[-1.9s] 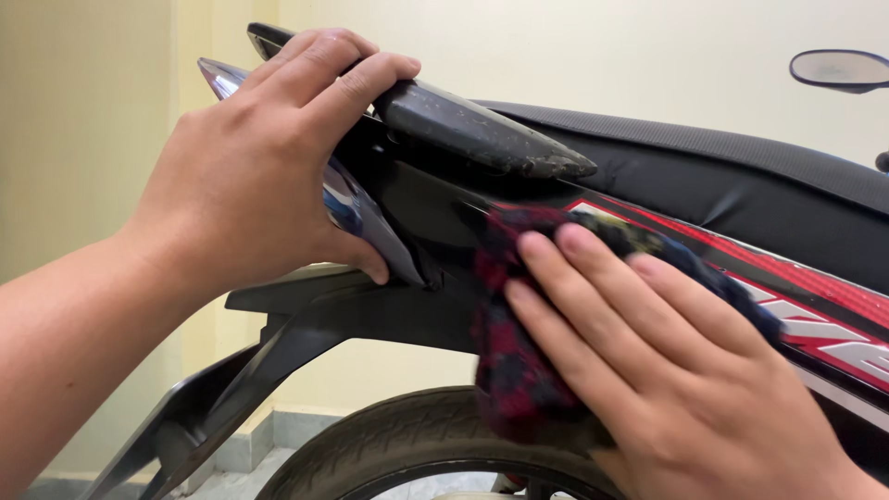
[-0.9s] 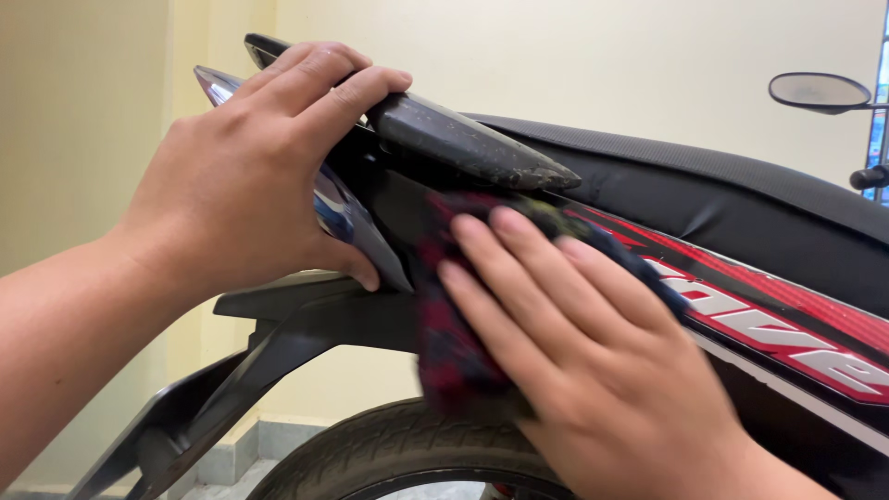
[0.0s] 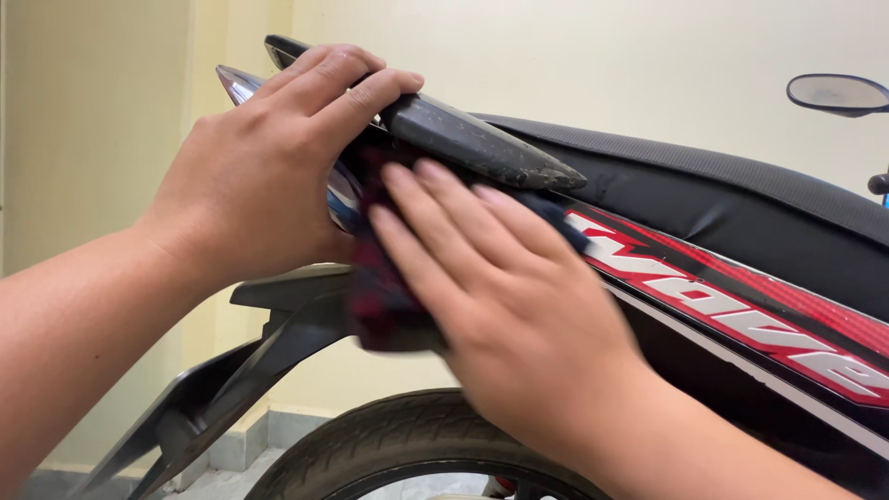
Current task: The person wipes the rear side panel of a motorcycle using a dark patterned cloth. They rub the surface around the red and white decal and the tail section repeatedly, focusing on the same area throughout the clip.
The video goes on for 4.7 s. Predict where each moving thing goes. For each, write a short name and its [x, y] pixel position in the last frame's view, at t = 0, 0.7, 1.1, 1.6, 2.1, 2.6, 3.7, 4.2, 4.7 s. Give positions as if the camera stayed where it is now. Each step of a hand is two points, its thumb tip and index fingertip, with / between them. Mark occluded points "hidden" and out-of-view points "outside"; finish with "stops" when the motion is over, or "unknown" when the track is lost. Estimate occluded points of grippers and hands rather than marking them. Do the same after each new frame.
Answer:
dark patterned cloth: [444, 250] [605, 323] [494, 273] [473, 265] [460, 262] [460, 259] [426, 228] [511, 265] [528, 281]
left hand: [374, 244]/[412, 94] [380, 289]/[407, 92] [376, 289]/[404, 95] [383, 282]/[405, 100] [372, 268]/[405, 103] [381, 255]/[420, 104] [353, 217]/[400, 85] [372, 280]/[403, 91] [375, 280]/[401, 87]
right hand: [456, 300]/[381, 216] [621, 406]/[533, 304] [492, 354]/[428, 248] [483, 326]/[403, 241] [461, 316]/[386, 235] [472, 315]/[392, 232] [440, 291]/[358, 199] [521, 350]/[430, 244] [522, 375]/[459, 258]

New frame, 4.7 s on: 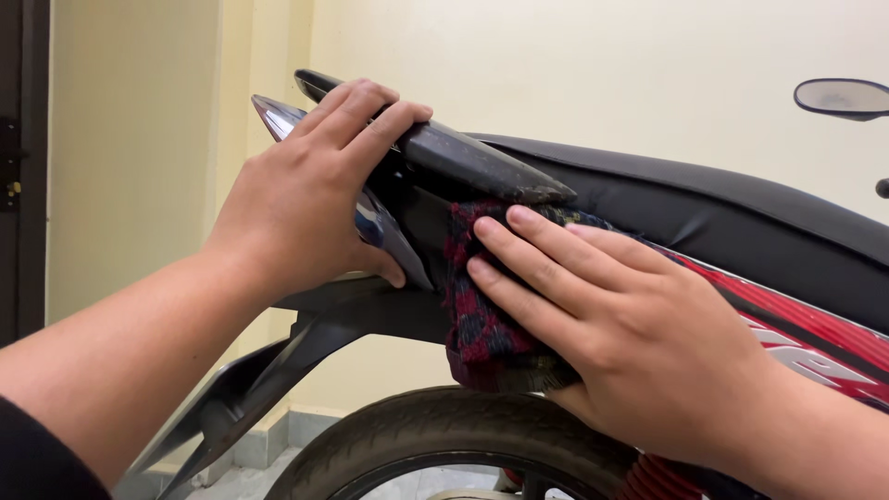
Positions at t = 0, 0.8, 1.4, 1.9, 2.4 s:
dark patterned cloth: [535, 292] [493, 268] [459, 260] [524, 283] [557, 298]
left hand: [402, 290]/[425, 126] [399, 281]/[427, 128] [367, 226]/[426, 126] [404, 289]/[429, 126] [407, 292]/[434, 129]
right hand: [530, 372]/[475, 273] [521, 356]/[435, 274] [450, 357]/[403, 249] [502, 366]/[461, 271] [555, 372]/[499, 289]

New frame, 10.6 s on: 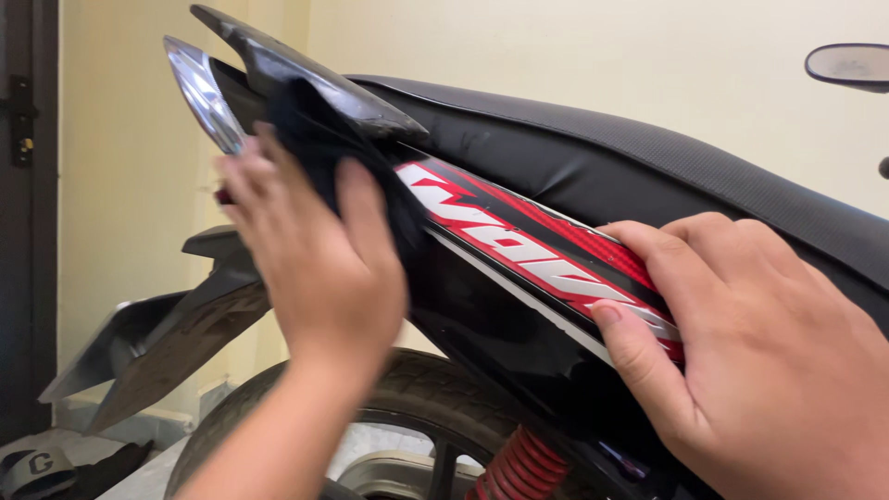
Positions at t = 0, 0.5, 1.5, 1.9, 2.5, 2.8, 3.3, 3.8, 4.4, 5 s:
dark patterned cloth: [326, 174] [327, 169] [396, 216] [395, 216] [337, 225] [487, 252] [509, 245] [444, 282] [398, 253] [375, 231]
left hand: [354, 179]/[261, 142] [345, 168]/[265, 128] [461, 333]/[453, 210] [422, 341]/[457, 227] [402, 292]/[375, 200] [561, 382]/[592, 275] [616, 356]/[619, 244] [552, 355]/[480, 242] [476, 342]/[435, 198] [423, 322]/[444, 216]
right hand: [612, 311]/[612, 244] [612, 322]/[615, 246] [612, 321]/[618, 239] [670, 341]/[654, 272] [671, 333]/[666, 275] [671, 342]/[655, 270] [675, 336]/[665, 272] [676, 337]/[654, 263] [669, 332]/[657, 263] [672, 345]/[660, 262]

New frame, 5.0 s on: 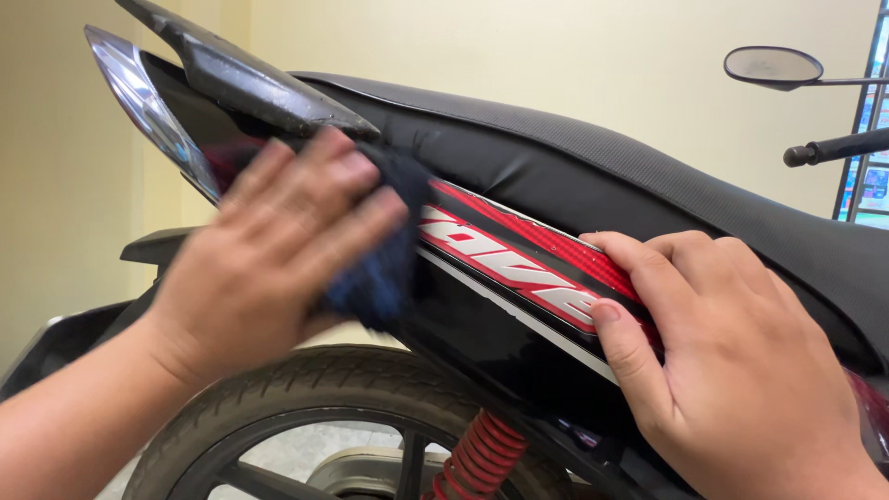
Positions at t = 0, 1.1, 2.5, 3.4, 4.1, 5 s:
dark patterned cloth: [331, 229] [360, 216] [334, 213] [317, 199] [456, 283] [500, 294]
left hand: [384, 316]/[399, 212] [480, 289]/[432, 173] [436, 280]/[367, 184] [414, 236]/[343, 164] [542, 379]/[535, 274] [575, 415]/[598, 308]

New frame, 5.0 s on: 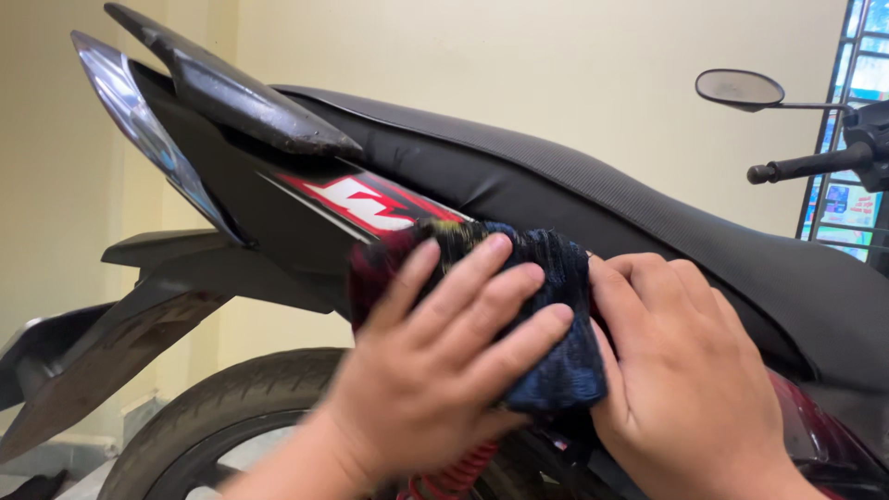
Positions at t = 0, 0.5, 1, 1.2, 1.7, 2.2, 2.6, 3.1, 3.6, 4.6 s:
dark patterned cloth: [479, 308] [475, 296] [441, 285] [314, 221] [309, 221] [311, 221] [308, 205] [226, 199] [229, 179] [228, 189]
left hand: [545, 422]/[568, 323] [546, 416]/[568, 309] [518, 393]/[537, 286] [369, 330]/[395, 221] [363, 316]/[384, 222] [378, 312]/[394, 224] [396, 271]/[364, 179] [298, 206]/[228, 172] [301, 191]/[204, 148] [311, 197]/[217, 156]
right hand: [584, 330]/[581, 278] [586, 337]/[578, 275] [576, 330]/[567, 269] [580, 331]/[567, 265] [576, 329]/[566, 267] [578, 331]/[567, 265] stops

